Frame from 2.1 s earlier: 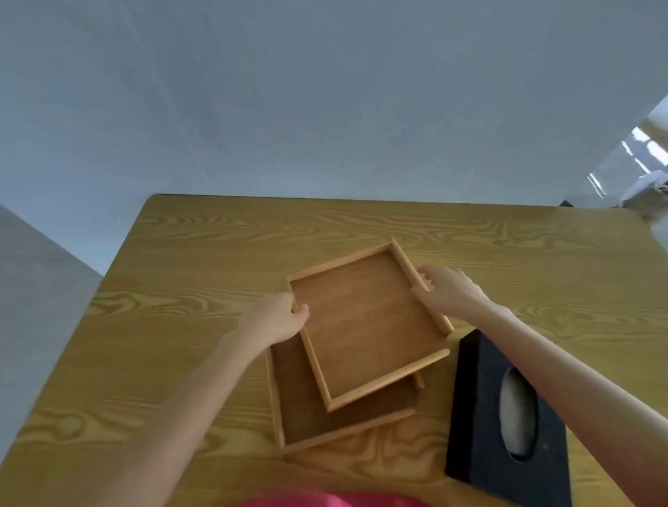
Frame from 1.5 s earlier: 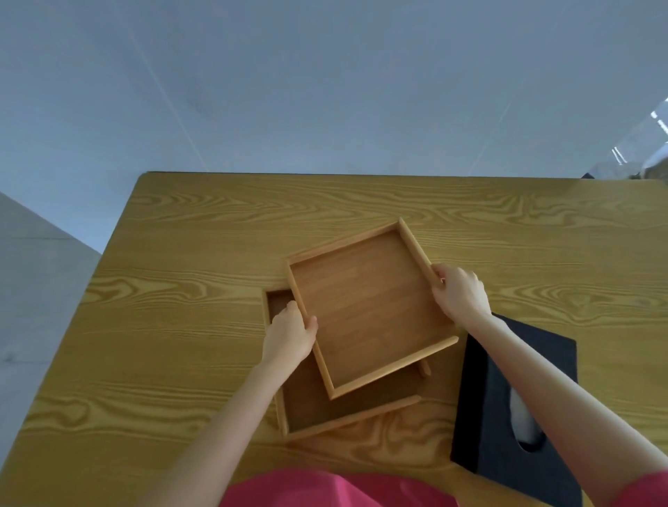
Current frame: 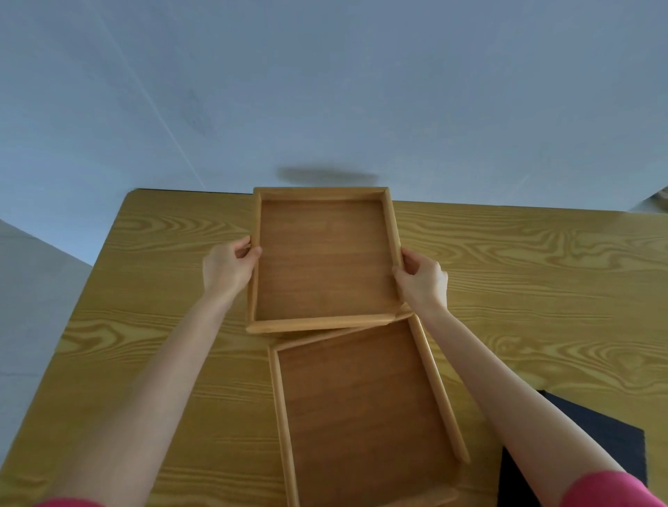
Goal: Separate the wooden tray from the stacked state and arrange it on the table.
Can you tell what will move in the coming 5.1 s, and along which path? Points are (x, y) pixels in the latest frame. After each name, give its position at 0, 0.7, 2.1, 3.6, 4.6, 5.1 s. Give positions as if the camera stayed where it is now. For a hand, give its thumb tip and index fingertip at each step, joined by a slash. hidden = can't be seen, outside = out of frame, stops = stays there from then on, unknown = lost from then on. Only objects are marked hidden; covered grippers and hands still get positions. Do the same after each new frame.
square wooden tray: (365, 414) (365, 414) (365, 414) (363, 419) (452, 298) (459, 269)
left hand: (258, 244)/(245, 234) (268, 248)/(256, 234) (312, 303)/(273, 258) (298, 437)/(272, 403) (391, 292)/(367, 266) (406, 260)/(386, 244)
right hand: (397, 266)/(397, 248) (379, 275)/(388, 256) (341, 305)/(384, 251) (465, 428)/(456, 386) (545, 320)/(545, 291) (544, 285)/(543, 261)

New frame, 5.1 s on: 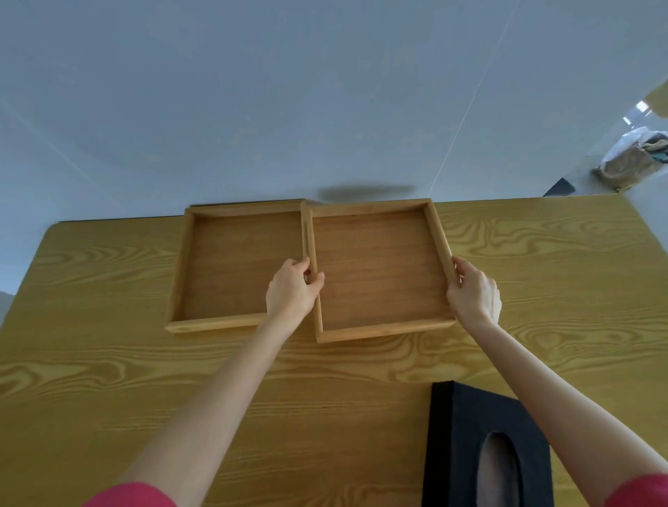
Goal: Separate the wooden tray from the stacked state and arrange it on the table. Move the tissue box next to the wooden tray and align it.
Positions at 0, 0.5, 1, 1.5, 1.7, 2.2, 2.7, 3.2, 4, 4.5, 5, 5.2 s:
square wooden tray: (379, 270) (375, 271) (377, 271) (377, 270) (376, 267) (374, 254) stops
black tissue box: (491, 460) (491, 460) (491, 460) (491, 460) (491, 460) (491, 460) (491, 460) (491, 460) (491, 460) (483, 470) (434, 467) (370, 455)
left hand: (321, 268)/(304, 253) (319, 270)/(304, 253) (299, 302)/(289, 274) (290, 327)/(277, 291) (290, 332)/(278, 291) (289, 335)/(286, 300) (285, 320)/(286, 312) (288, 325)/(286, 304) (370, 414)/(353, 362) outside/(436, 430) (426, 496)/(399, 454) (354, 481)/(343, 424)
right hand: (456, 277)/(456, 254) (444, 281)/(445, 260) (372, 326)/(381, 278) (357, 332)/(352, 306) (355, 323)/(350, 297) (353, 313)/(341, 301) (345, 312)/(336, 305) (339, 326)/(332, 292) (423, 392)/(427, 338) (497, 444)/(485, 386) (467, 438)/(474, 395) (404, 436)/(424, 400)

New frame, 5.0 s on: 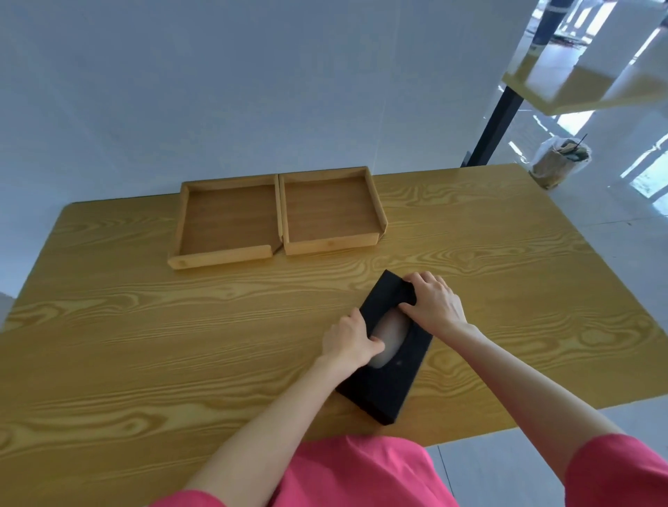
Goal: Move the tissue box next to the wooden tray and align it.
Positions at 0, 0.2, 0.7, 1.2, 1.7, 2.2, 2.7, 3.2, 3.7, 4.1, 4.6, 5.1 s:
black tissue box: (387, 345) (339, 339) (261, 315) (258, 317) (257, 316) (258, 315) (210, 285) (140, 242) (111, 225) (107, 225) (101, 210) (101, 210)
left hand: (375, 339)/(356, 322) (322, 332)/(314, 305) (234, 298)/(239, 264) (230, 298)/(227, 270) (213, 339)/(190, 324) (206, 338)/(197, 327) (138, 297)/(136, 285) (66, 246)/(64, 239) (40, 221)/(44, 214) (44, 222)/(47, 217) (41, 207)/(43, 205) (41, 206)/(45, 207)
right hand: (402, 301)/(405, 275) (357, 301)/(370, 279) (280, 296)/(304, 273) (278, 294)/(302, 280) (281, 334)/(297, 288) (280, 332)/(295, 293) (235, 293)/(247, 265) (166, 245)/(185, 221) (128, 230)/(152, 210) (118, 225)/(142, 201) (111, 211)/(137, 188) (112, 210)/(139, 189)

